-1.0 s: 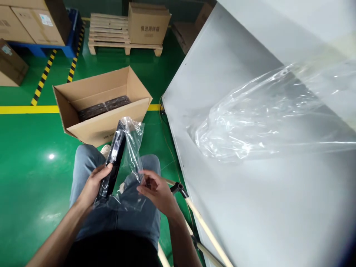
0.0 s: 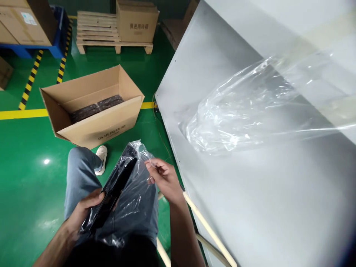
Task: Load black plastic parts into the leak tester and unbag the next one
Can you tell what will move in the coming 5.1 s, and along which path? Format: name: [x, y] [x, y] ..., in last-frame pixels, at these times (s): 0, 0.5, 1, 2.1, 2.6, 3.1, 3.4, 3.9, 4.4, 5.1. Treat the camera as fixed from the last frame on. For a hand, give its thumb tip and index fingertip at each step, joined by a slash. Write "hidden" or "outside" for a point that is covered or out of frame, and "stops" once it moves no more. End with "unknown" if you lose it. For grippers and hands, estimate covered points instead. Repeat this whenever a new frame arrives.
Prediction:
long black plastic part: [111, 193] [107, 193] [109, 202] [113, 180] [111, 181] [102, 170] [83, 160] [88, 158] [86, 150] [90, 157]
small clear plastic bag: [121, 194] [119, 199] [120, 211] [129, 182] [116, 182] [123, 158] [93, 144] [91, 149] [95, 145] [112, 147]
left hand: [106, 190]/[117, 194] [106, 194]/[113, 185] [98, 208]/[112, 201] [112, 193]/[114, 188] [104, 196]/[103, 187] [104, 186]/[100, 181] [85, 153]/[91, 154] [93, 155]/[93, 159] [91, 146]/[91, 149] [94, 155]/[92, 155]
right hand: [145, 162]/[144, 164] [143, 173]/[148, 150] [146, 167]/[146, 166] [169, 159]/[170, 151] [132, 156]/[126, 164] [151, 104]/[148, 103] [95, 184]/[97, 177] [111, 182]/[102, 181] [114, 198]/[103, 196] [133, 154]/[132, 155]

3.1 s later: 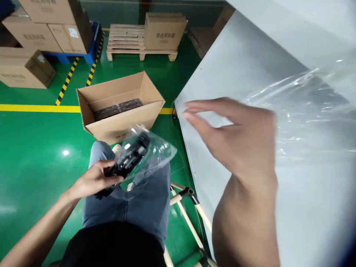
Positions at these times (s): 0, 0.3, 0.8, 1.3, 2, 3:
long black plastic part: [123, 165] [109, 153] [111, 153] [111, 145] [113, 152] [115, 143]
small clear plastic bag: [144, 157] [118, 141] [115, 146] [119, 142] [132, 147] [132, 147]
left hand: [125, 178]/[121, 174] [112, 147]/[114, 149] [117, 150]/[115, 154] [116, 142]/[114, 145] [118, 150]/[114, 151] [119, 143]/[116, 142]
right hand: [182, 110]/[179, 109] [118, 175]/[120, 170] [128, 178]/[121, 175] [130, 193]/[121, 189] [152, 156]/[149, 157] [160, 158]/[157, 155]

